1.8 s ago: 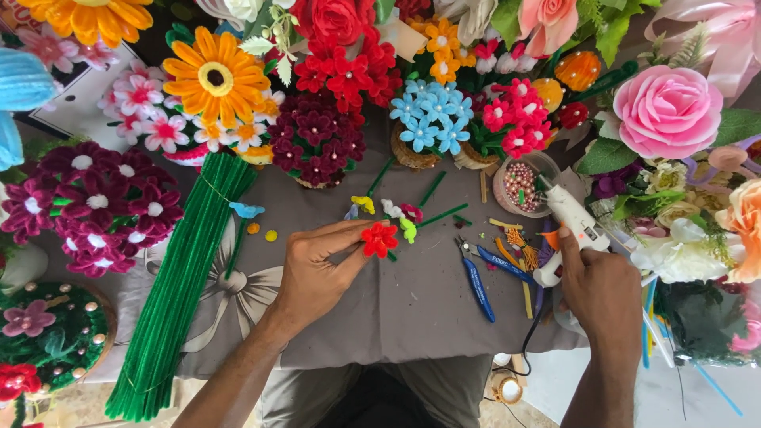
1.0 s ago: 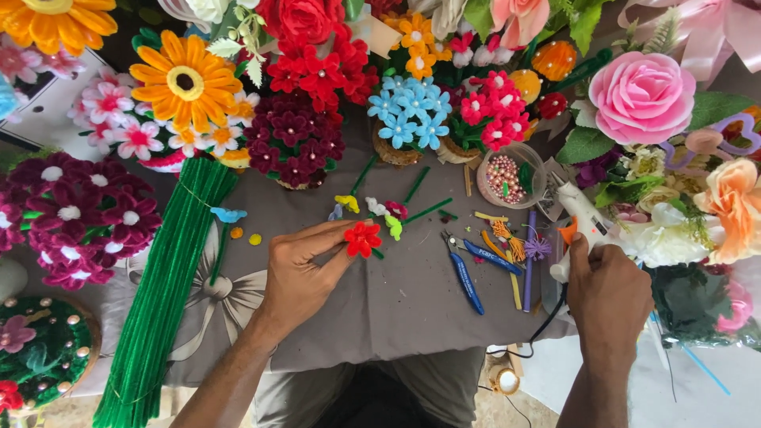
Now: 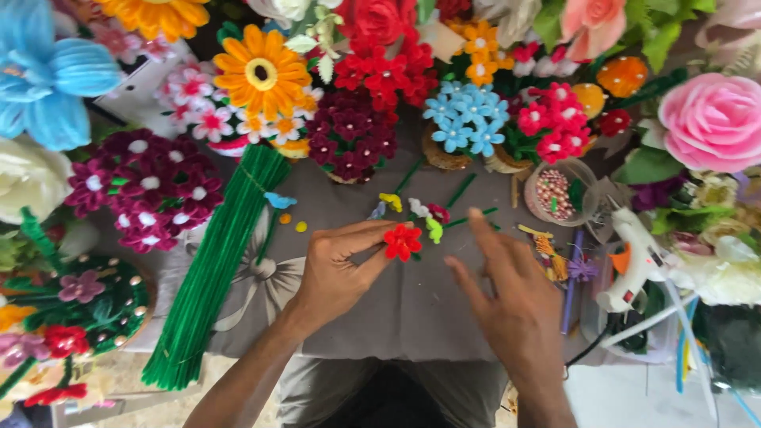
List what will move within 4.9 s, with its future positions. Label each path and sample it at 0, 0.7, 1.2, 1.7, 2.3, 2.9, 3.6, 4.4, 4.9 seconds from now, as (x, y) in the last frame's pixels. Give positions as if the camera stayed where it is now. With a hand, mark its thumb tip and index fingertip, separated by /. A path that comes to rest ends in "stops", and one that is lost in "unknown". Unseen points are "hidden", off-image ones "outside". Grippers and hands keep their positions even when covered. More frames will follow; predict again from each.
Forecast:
red pipe-cleaner flower: (402, 243) (202, 220) (189, 257) (213, 249) (232, 248) (353, 252) (356, 249) (359, 253) (364, 252)
small yellow flower center: (301, 226) (301, 226) (301, 226) (294, 228) (335, 234) (368, 258) (366, 248) hidden hidden
left hand: (403, 244)/(411, 229) (234, 226)/(231, 217) (218, 262)/(216, 245) (241, 255)/(234, 240) (261, 254)/(255, 239) (358, 253)/(369, 239) (366, 251)/(373, 242) (363, 256)/(379, 244) (369, 254)/(383, 242)
right hand: (453, 265)/(476, 211) (677, 339)/(675, 348) (469, 325)/(465, 315) (297, 230)/(295, 220) (333, 243)/(335, 237) (371, 263)/(366, 257) (377, 262)/(373, 249) (367, 262)/(366, 252) (370, 263)/(370, 254)

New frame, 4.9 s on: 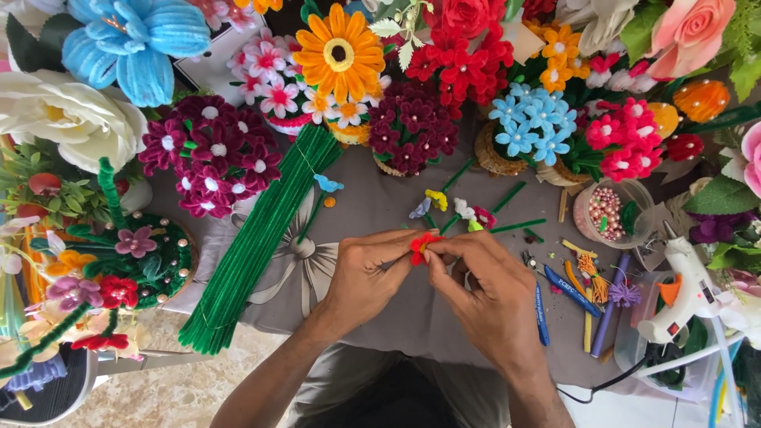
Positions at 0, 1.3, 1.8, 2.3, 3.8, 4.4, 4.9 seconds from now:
white hot glue gun: (691, 282) (691, 282) (691, 282) (691, 282) (691, 282) (697, 288) (678, 345)
red pipe-cleaner flower: (422, 246) (407, 218) (376, 194) (406, 214) (403, 201) stops
light blue pipe-cleaner flower: (328, 184) (328, 184) (328, 184) (328, 184) (415, 250) (477, 271) (502, 267)
small yellow flower center: hidden (413, 225) (387, 197) (418, 217) hidden hidden hidden
left hand: (419, 249)/(436, 239) (414, 234)/(416, 233) (392, 213)/(396, 216) (420, 233)/(415, 247) (410, 267)/(412, 255) (470, 285)/(473, 276) (490, 273)/(498, 256)

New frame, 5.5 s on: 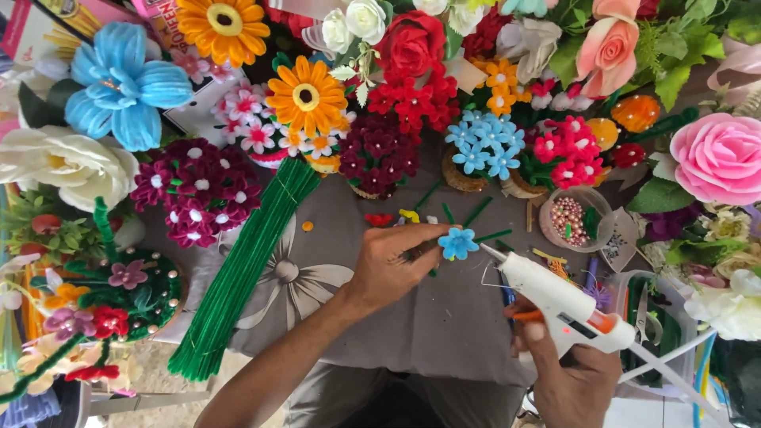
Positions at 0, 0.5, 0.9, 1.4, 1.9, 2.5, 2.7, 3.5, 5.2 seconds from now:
white hot glue gun: (556, 302) (517, 306) (511, 298) (512, 296) (510, 298) (515, 298) (515, 296) (553, 295) outside
right hand: (536, 319)/(535, 295) (493, 320)/(504, 305) (490, 312)/(510, 294) (490, 313)/(515, 297) (488, 312)/(512, 306) (491, 314)/(518, 303) (491, 314)/(516, 309) (549, 310)/(526, 292) outside

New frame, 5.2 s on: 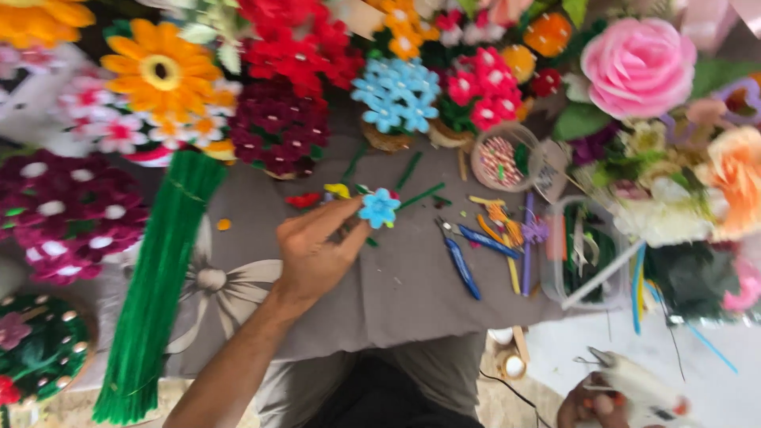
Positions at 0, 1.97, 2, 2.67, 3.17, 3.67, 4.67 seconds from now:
light blue pipe-cleaner flower: (379, 208) (320, 251) (310, 251) outside (162, 319) (176, 281) (277, 246)
small orange flower center: (224, 225) (224, 225) (224, 225) (224, 225) (221, 226) (242, 230) (297, 240)
left hand: (362, 214)/(366, 200) (314, 251)/(310, 237) (303, 253)/(300, 238) (46, 399)/outside (162, 326)/(141, 311) (183, 290)/(163, 275) (282, 250)/(272, 234)
right hand: (590, 390)/(577, 403) (375, 319)/(405, 245) (349, 314)/(368, 265) (347, 261)/(358, 276) (210, 240)/(206, 228) (202, 239)/(199, 230) (285, 253)/(279, 240)

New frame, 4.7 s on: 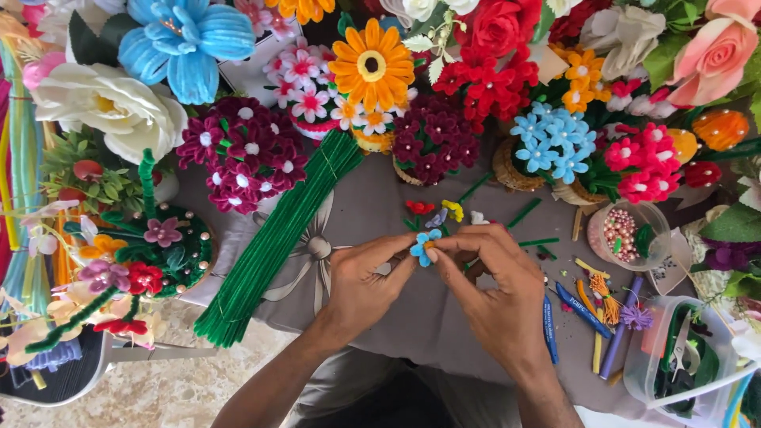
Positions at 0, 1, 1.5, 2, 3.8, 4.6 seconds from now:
light blue pipe-cleaner flower: (424, 246) (432, 247) (438, 250) (405, 240) (381, 261) (314, 263)
small orange flower center: (428, 245) (434, 247) (415, 243) (398, 239) (374, 256) (317, 258)
small tan pot with white filling: hidden hidden hidden (630, 410) hidden (370, 226)
left hand: (419, 250)/(418, 233) (423, 252)/(425, 236) (428, 253)/(434, 241) (408, 236)/(407, 228) (389, 269)/(383, 258) (321, 268)/(318, 268)
right hand: (437, 256)/(436, 243) (442, 267)/(442, 248) (447, 268)/(445, 251) outside unknown

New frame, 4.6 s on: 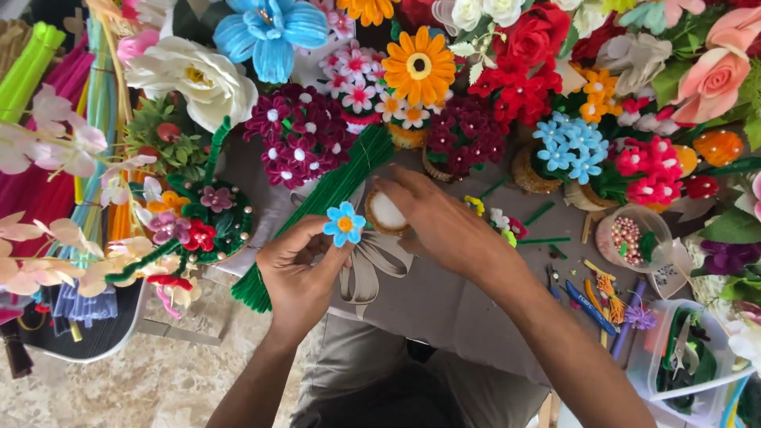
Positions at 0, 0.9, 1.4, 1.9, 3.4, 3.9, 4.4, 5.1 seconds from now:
light blue pipe-cleaner flower: (344, 224) (392, 219) (389, 219) (407, 222) outside (680, 306) (740, 260) (492, 183)
small orange flower center: (345, 224) (393, 220) (389, 219) (407, 223) hidden hidden hidden (493, 184)
left hand: (349, 229)/(347, 228) (395, 234)/(395, 218) (389, 230)/(390, 224) (413, 241)/(412, 235) unknown
right hand: (406, 239)/(379, 187) (454, 352)/(460, 366) unknown

